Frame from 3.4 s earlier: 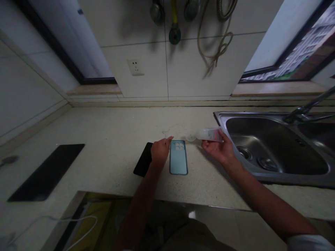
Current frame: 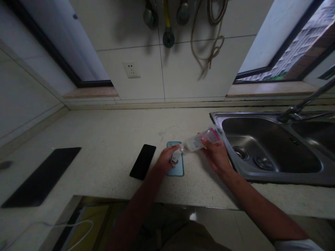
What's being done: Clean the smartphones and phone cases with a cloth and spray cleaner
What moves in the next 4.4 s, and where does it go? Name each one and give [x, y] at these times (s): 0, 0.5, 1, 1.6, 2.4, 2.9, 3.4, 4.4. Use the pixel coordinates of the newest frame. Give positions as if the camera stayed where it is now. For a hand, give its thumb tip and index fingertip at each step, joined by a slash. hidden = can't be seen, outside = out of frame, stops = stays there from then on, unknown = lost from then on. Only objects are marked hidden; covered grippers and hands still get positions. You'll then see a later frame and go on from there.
clear cleaner bottle with pink label: [203, 139] [203, 142] [200, 142] [210, 134] [208, 137] stops
small gray cleaning cloth: [176, 155] [177, 154] [179, 156] [173, 149] [184, 161] hidden hidden [190, 137]
left hand: [180, 145]/[178, 150] [181, 147]/[183, 146] [184, 147]/[185, 148] [169, 139]/[175, 138] [184, 150]/[189, 145] [169, 146]/[163, 144] [168, 142]/[167, 145] [168, 139]/[181, 143]
right hand: [202, 140]/[206, 133] [194, 146]/[199, 137] [191, 147]/[196, 137] [202, 138]/[210, 128] [185, 154]/[188, 158] unknown

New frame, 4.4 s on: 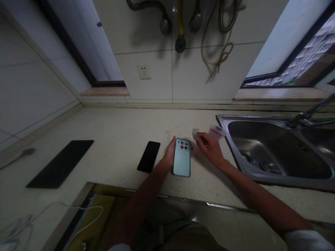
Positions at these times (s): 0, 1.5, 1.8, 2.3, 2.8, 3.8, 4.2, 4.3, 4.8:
small gray cleaning cloth: [197, 135] [183, 148] [181, 145] [174, 150] [185, 167] [174, 160] [181, 170] [183, 168] [179, 144]
right hand: [196, 139]/[194, 138] [187, 154]/[183, 153] [182, 146]/[179, 146] [174, 152]/[169, 150] [187, 169]/[184, 173] [176, 157]/[172, 159] [186, 174]/[185, 179] [189, 171]/[188, 174] [183, 141]/[182, 143]

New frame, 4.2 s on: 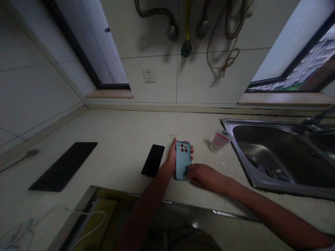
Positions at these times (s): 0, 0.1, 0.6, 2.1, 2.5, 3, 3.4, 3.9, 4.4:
small gray cleaning cloth: [187, 175] [188, 173] [184, 148] [197, 160] [196, 156] [201, 140] [185, 155] [188, 154] [192, 152]
light blue cartoon phone case: [183, 160] [184, 160] [186, 162] hidden [183, 157] [186, 159] [183, 160] [180, 153] [184, 158]
right hand: [192, 180]/[190, 184] [195, 176]/[194, 179] [188, 145]/[187, 147] [200, 151]/[201, 153] [198, 151]/[194, 152] [201, 143]/[196, 137] [190, 168]/[180, 157] [184, 175]/[171, 166] [191, 158]/[186, 155]

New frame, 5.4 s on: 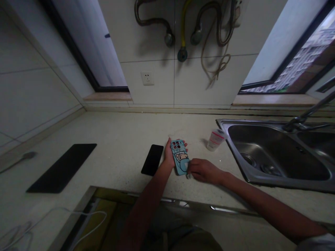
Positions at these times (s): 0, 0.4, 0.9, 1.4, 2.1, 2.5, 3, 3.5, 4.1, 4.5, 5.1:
small gray cleaning cloth: [188, 173] [178, 147] [173, 139] [175, 143] [185, 146] [179, 149] [180, 151] [179, 148] [181, 149] [181, 147] [183, 146]
light blue cartoon phone case: [181, 157] [183, 159] [181, 157] [183, 160] [183, 160] stops
left hand: [170, 139]/[179, 140] [174, 138]/[181, 142] [168, 138]/[179, 137] [171, 139]/[183, 140] [171, 138]/[184, 138] stops
right hand: [190, 173]/[188, 176] [178, 149]/[178, 150] [176, 139]/[173, 141] [175, 145]/[173, 143] [185, 146]/[184, 147] [180, 150]/[178, 150] [182, 155]/[178, 154] [182, 151]/[176, 149] [183, 149]/[179, 150] [183, 150]/[179, 149] [185, 149]/[183, 148]

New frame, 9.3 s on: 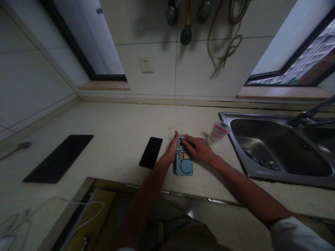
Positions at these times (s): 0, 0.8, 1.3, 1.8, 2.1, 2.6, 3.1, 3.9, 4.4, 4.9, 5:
small gray cleaning cloth: [182, 141] [181, 142] [180, 145] [179, 148] [179, 148] [179, 148] [178, 154] [177, 160] [177, 153] [178, 145] [178, 145]
right hand: [184, 143]/[183, 144] [183, 145]/[180, 145] [181, 148]/[180, 148] [179, 151]/[180, 152] [179, 151]/[181, 153] [179, 153]/[181, 154] [178, 159]/[180, 160] [176, 164]/[181, 166] [177, 157]/[179, 159] [179, 150]/[177, 149] [180, 149]/[177, 148]

